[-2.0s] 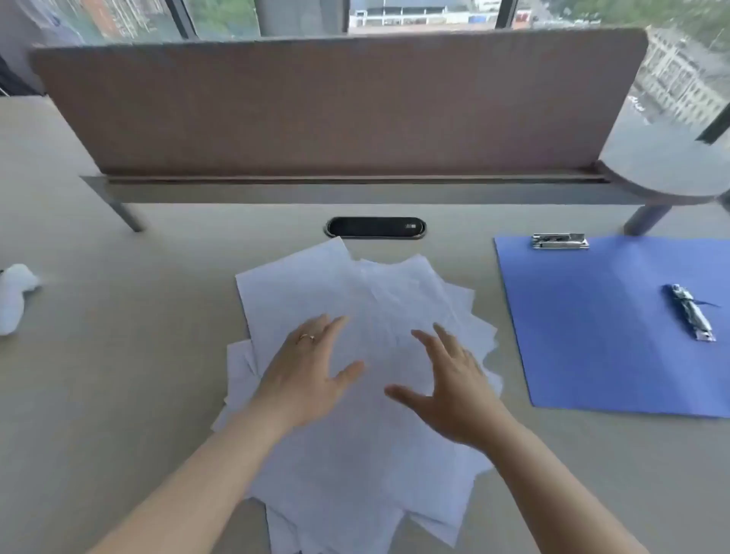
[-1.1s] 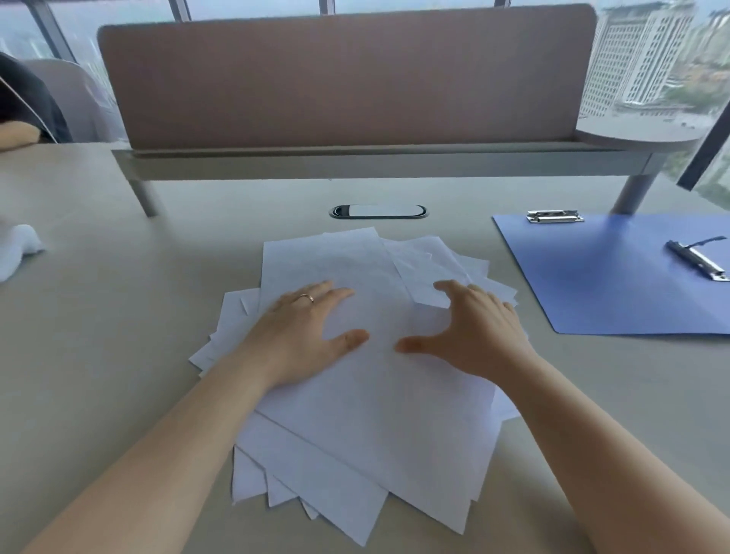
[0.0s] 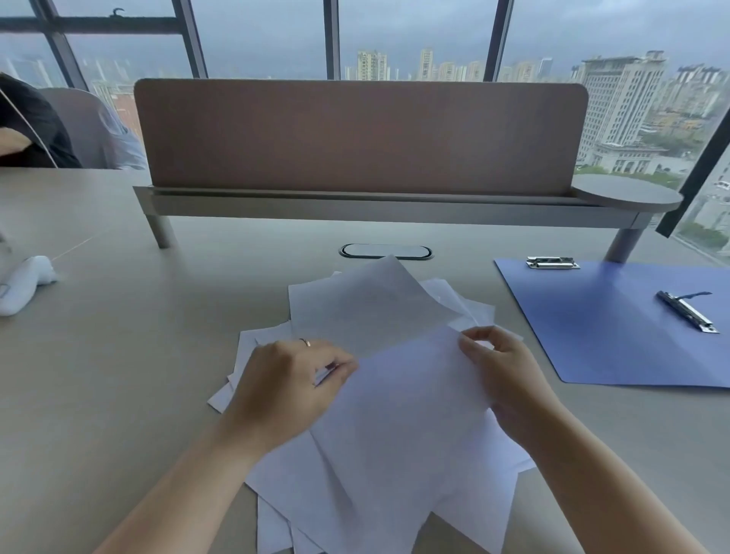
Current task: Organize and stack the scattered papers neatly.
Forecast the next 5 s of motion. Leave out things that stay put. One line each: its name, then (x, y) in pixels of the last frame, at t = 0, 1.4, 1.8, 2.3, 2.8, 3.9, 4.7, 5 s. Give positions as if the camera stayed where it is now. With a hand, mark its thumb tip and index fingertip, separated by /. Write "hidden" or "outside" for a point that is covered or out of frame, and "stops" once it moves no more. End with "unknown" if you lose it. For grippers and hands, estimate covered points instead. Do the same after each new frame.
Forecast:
stack of white paper sheets: (359, 320) (302, 285) (359, 343) (358, 417) (367, 413) (384, 385) (325, 276) (343, 270)
left hand: (352, 362)/(349, 368) (268, 319)/(280, 308) (300, 338)/(308, 334) (314, 341)/(322, 353) (315, 352)/(293, 372) (327, 346)/(331, 335) (278, 295)/(301, 282) (291, 303)/(329, 295)
right hand: (460, 347)/(453, 343) (421, 375)/(453, 335) (422, 418)/(454, 332) (428, 401)/(439, 332) (419, 385)/(428, 329) (449, 341)/(440, 324) (423, 345)/(411, 344) (434, 337)/(419, 339)

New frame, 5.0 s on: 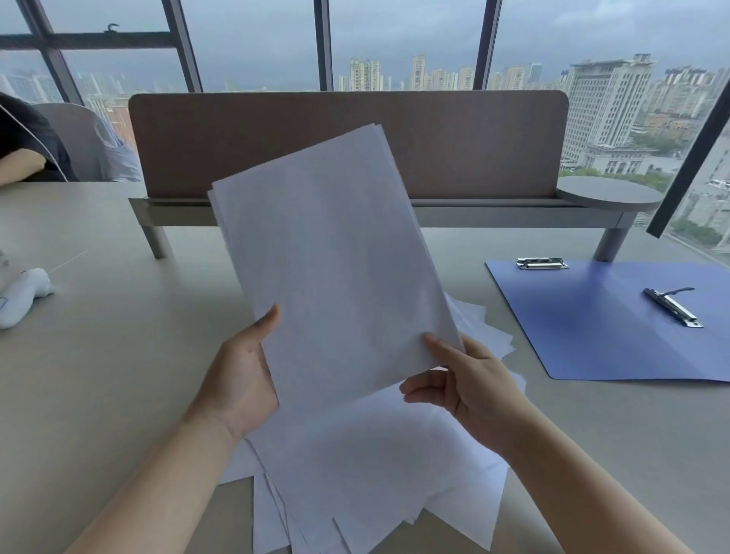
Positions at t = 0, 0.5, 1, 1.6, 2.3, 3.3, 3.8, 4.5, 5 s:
stack of white paper sheets: (333, 274) (344, 238) (277, 251) (317, 263) (364, 327) (345, 394) (309, 289) (327, 305) (297, 286)
white paper sheet: hidden hidden hidden hidden hidden (364, 444) (364, 444) (363, 442) (372, 422)
left hand: (283, 307)/(320, 299) (290, 349)/(317, 319) (274, 321)/(275, 323) (293, 331)/(286, 342) (303, 346)/(314, 352) (293, 369)/(292, 386) (282, 342)/(290, 335) (288, 341)/(300, 327) (257, 318)/(267, 310)
right hand: (423, 337)/(409, 339) (419, 360)/(402, 350) (401, 380)/(413, 337) (384, 423)/(424, 334) (392, 415)/(392, 347) (409, 401)/(432, 329) (439, 340)/(464, 320) (418, 363)/(430, 350) (441, 360)/(429, 360)

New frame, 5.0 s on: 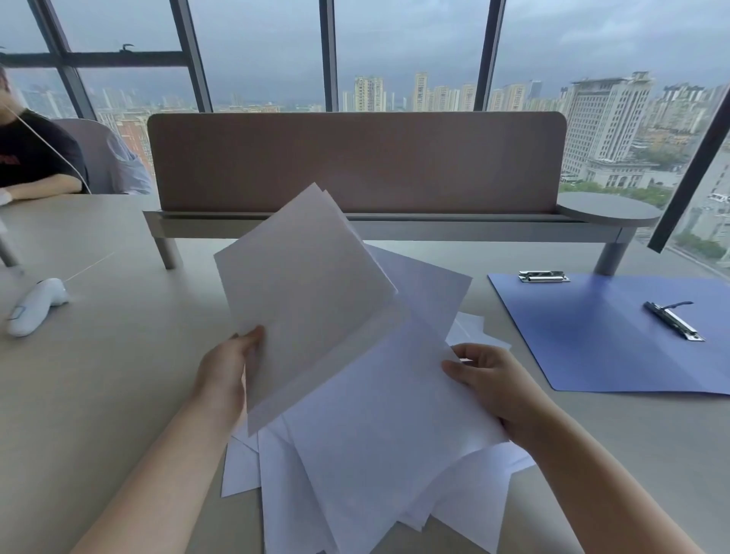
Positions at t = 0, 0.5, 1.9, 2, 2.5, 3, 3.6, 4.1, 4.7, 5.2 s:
stack of white paper sheets: (306, 297) (321, 360) (300, 328) (292, 329) (303, 325) (358, 376) (371, 280) (389, 310) (346, 270) (306, 292)
white paper sheet: (388, 423) (427, 459) (429, 399) (429, 382) (423, 361) hidden hidden hidden hidden hidden
left hand: (268, 328)/(276, 321) (263, 333)/(279, 331) (240, 327)/(230, 306) (226, 325)/(199, 300) (250, 333)/(254, 315) (288, 336)/(291, 346) (292, 246)/(231, 193) (325, 286)/(328, 272) (312, 318)/(321, 317) (279, 321)/(302, 317)
right hand: (445, 371)/(434, 371) (447, 381)/(427, 383) (469, 351)/(454, 363) (479, 348)/(462, 357) (478, 348)/(473, 365) (442, 361)/(422, 363) (434, 297)/(422, 290) (444, 321)/(433, 306) (444, 331)/(425, 345) (387, 449)/(398, 360)

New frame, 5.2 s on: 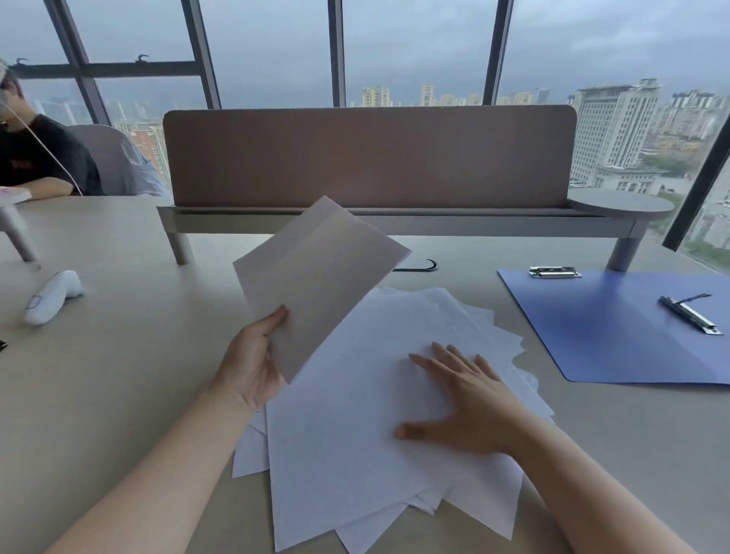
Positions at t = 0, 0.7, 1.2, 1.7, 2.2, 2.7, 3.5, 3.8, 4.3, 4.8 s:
stack of white paper sheets: (317, 280) (306, 273) (303, 267) (292, 258) (306, 278) (308, 281) (343, 299) (371, 316) (364, 257) (364, 270)
white paper sheet: (371, 417) (376, 415) (362, 407) (399, 422) (362, 376) (366, 380) (433, 361) hidden hidden hidden
left hand: (290, 308)/(313, 305) (274, 302)/(298, 306) (273, 297)/(294, 310) (269, 291)/(285, 286) (287, 310)/(287, 297) (290, 312)/(289, 304) (295, 312)/(309, 306) (328, 332)/(316, 292) (305, 280)/(263, 233) (321, 306)/(329, 302)
right hand: (399, 432)/(408, 348) (364, 396)/(374, 339) (360, 379)/(397, 341) (425, 356)/(438, 367) (432, 330)/(433, 341) (452, 312)/(462, 321) (440, 333)/(427, 327) (447, 303)/(430, 314) (430, 283)/(425, 267) (417, 302)/(406, 314)

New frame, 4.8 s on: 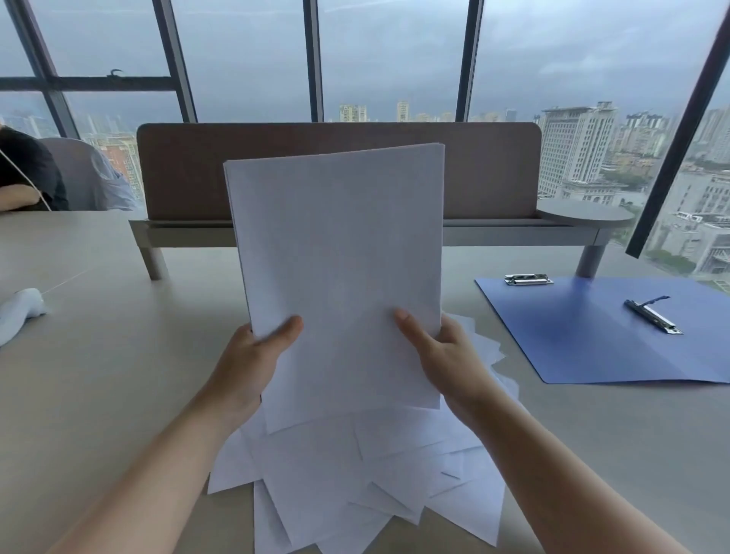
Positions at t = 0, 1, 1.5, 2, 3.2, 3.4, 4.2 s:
stack of white paper sheets: (344, 280) (317, 317) (347, 327) (369, 365) (323, 262) (320, 294) (317, 313)
left hand: (302, 317)/(310, 313) (289, 329)/(299, 322) (311, 339)/(324, 335) (327, 355)/(330, 355) (270, 292)/(263, 278) (284, 301)/(278, 283) (282, 335)/(292, 340)
right hand: (398, 310)/(387, 323) (361, 401)/(401, 345) (348, 405)/(370, 370) (411, 361)/(403, 361) (399, 311)/(406, 313) (388, 330)/(385, 318) (419, 327)/(427, 336)

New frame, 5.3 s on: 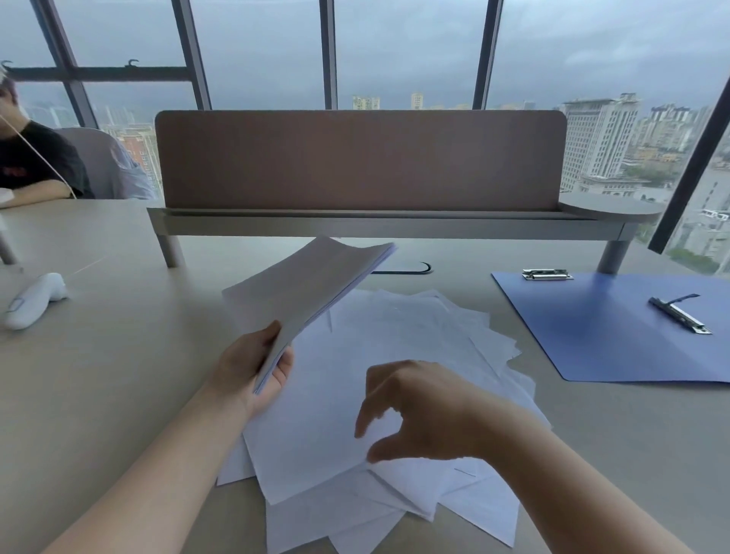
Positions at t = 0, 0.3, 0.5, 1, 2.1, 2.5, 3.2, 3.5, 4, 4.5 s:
stack of white paper sheets: (306, 291) (302, 290) (297, 290) (319, 289) (345, 331) (355, 348) (359, 337) (344, 274) (348, 266) (389, 265)
white paper sheet: (336, 388) (341, 379) (356, 345) (393, 370) (394, 383) (389, 435) hidden hidden hidden hidden
right hand: (361, 453)/(344, 424) (370, 415)/(368, 421) (388, 374)/(395, 381) (447, 354)/(444, 330) (465, 318)/(470, 323) (423, 367)/(414, 362) (427, 307)/(403, 328) (413, 313)/(403, 316) (417, 311)/(420, 298) (443, 308)/(432, 300)

